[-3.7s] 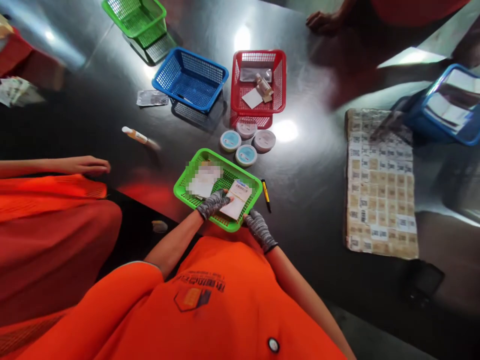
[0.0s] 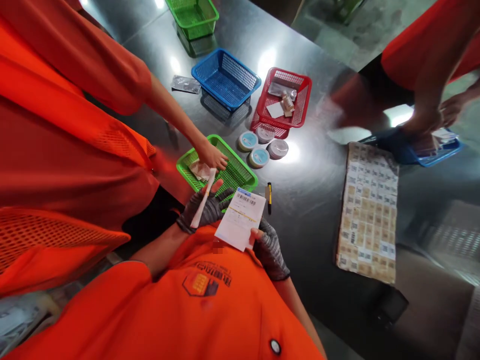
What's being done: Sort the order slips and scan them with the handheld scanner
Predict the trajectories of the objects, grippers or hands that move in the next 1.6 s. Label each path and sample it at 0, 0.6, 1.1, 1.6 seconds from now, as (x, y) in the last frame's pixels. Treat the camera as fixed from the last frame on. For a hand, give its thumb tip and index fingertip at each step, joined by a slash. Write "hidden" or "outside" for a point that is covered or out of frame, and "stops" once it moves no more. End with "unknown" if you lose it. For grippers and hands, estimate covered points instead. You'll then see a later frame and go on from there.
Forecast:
banded bundle of order slips: (203, 199) (214, 196) (213, 196) hidden

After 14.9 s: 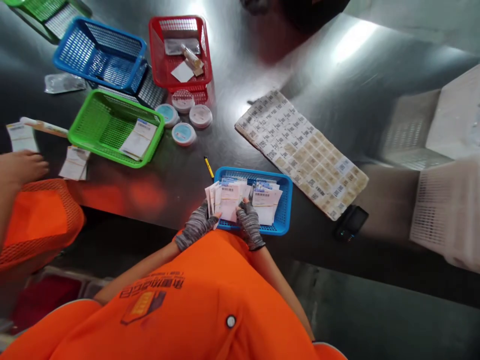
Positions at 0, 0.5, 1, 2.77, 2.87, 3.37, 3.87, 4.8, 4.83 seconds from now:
banded bundle of order slips: hidden (214, 198) (216, 198) (231, 196) (230, 195) (232, 206) (204, 238) (187, 209) (187, 210)
right hand: (235, 207)/(234, 198) (238, 211)/(235, 202) (222, 217)/(219, 209) (234, 205)/(235, 199) (234, 205)/(235, 201) (247, 204)/(247, 206) unknown

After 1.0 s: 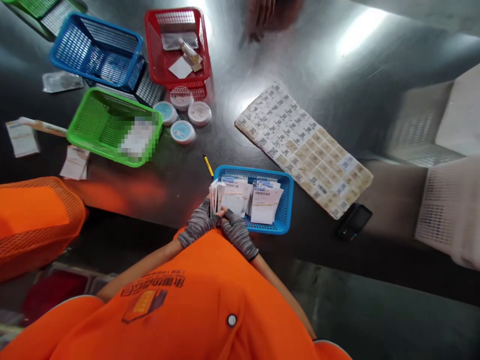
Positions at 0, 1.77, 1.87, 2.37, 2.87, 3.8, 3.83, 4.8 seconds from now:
banded bundle of order slips: (216, 197) (232, 195) (231, 194) (232, 205) (204, 237) (186, 209) (186, 209) (184, 197)
banded bundle of order slips: (235, 198) (235, 198) (235, 198) (235, 198) (235, 198) (237, 206) (236, 206) (262, 212)
right hand: (223, 217)/(219, 208) (234, 204)/(236, 198) (234, 204)/(235, 199) (247, 203)/(247, 206) unknown

